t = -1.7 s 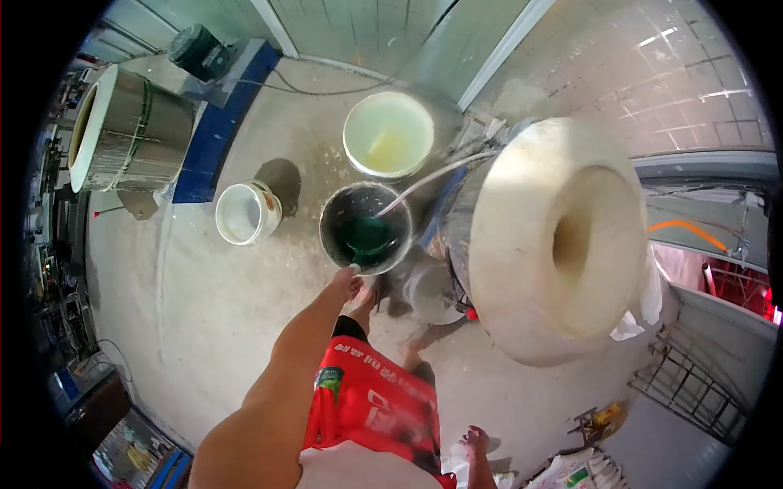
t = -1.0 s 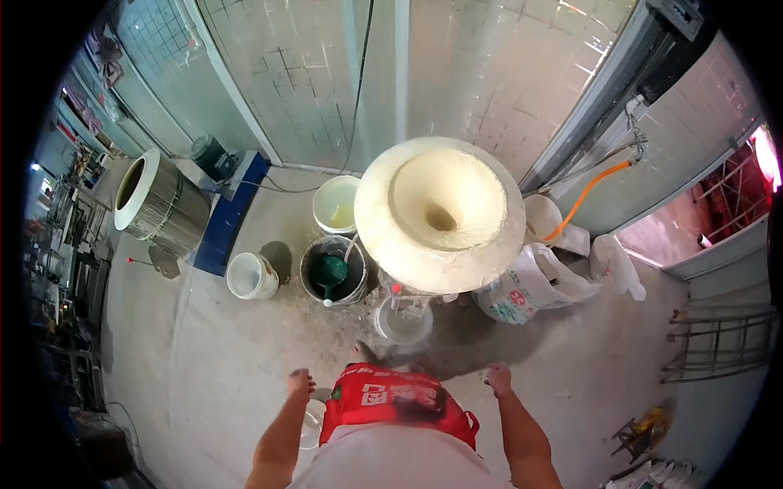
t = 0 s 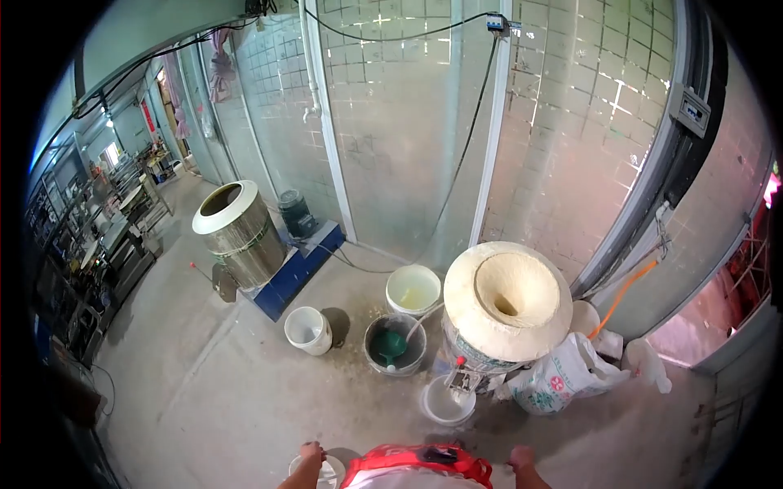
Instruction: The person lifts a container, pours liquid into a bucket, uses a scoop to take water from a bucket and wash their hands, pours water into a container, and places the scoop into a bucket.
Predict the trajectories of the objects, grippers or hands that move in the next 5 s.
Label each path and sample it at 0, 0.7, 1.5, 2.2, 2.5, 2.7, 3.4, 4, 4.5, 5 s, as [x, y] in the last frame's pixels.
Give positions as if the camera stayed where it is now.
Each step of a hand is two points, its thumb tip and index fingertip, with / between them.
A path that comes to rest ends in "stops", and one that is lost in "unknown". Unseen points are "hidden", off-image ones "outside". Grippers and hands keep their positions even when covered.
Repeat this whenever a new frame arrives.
left hand: [317, 443]/[318, 444] [353, 459]/[352, 458] [350, 446]/[349, 446] [351, 462]/[350, 462] [351, 459]/[352, 460] [350, 456]/[351, 456] stops
right hand: [512, 458]/[517, 457] [529, 427]/[532, 425] [534, 421]/[529, 419] [530, 416]/[526, 415] [532, 417]/[528, 418] [532, 417]/[529, 418] [533, 411]/[530, 412] [529, 420]/[527, 418] stops

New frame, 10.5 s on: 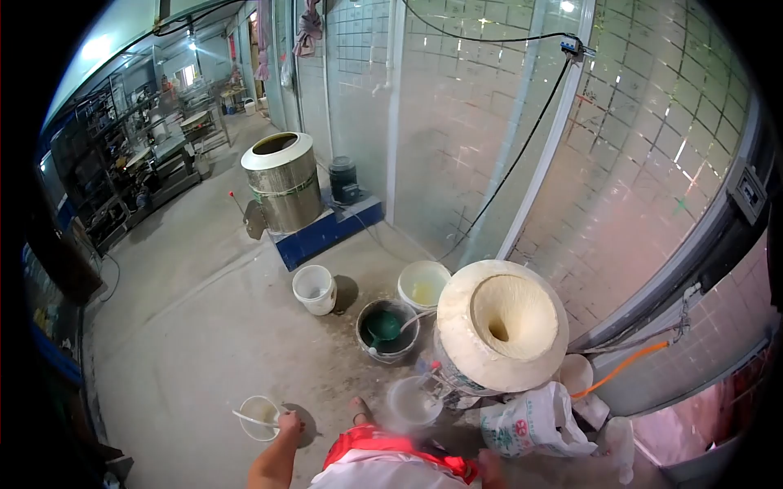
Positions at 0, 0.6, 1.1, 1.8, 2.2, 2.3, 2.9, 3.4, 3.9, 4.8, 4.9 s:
left hand: [294, 412]/[297, 414] [295, 411]/[296, 411] [295, 408]/[294, 407] [287, 413]/[290, 415] [288, 408]/[288, 406] [286, 401]/[287, 401] [293, 406]/[294, 406] [294, 413]/[295, 412] stops
right hand: [482, 452]/[479, 449] [476, 462]/[479, 461] [474, 465]/[477, 464] [471, 458]/[473, 456] [468, 463]/[472, 459] [469, 462]/[473, 460] [473, 455]/[472, 454] [476, 453]/[473, 451] [475, 456]/[474, 454] stops

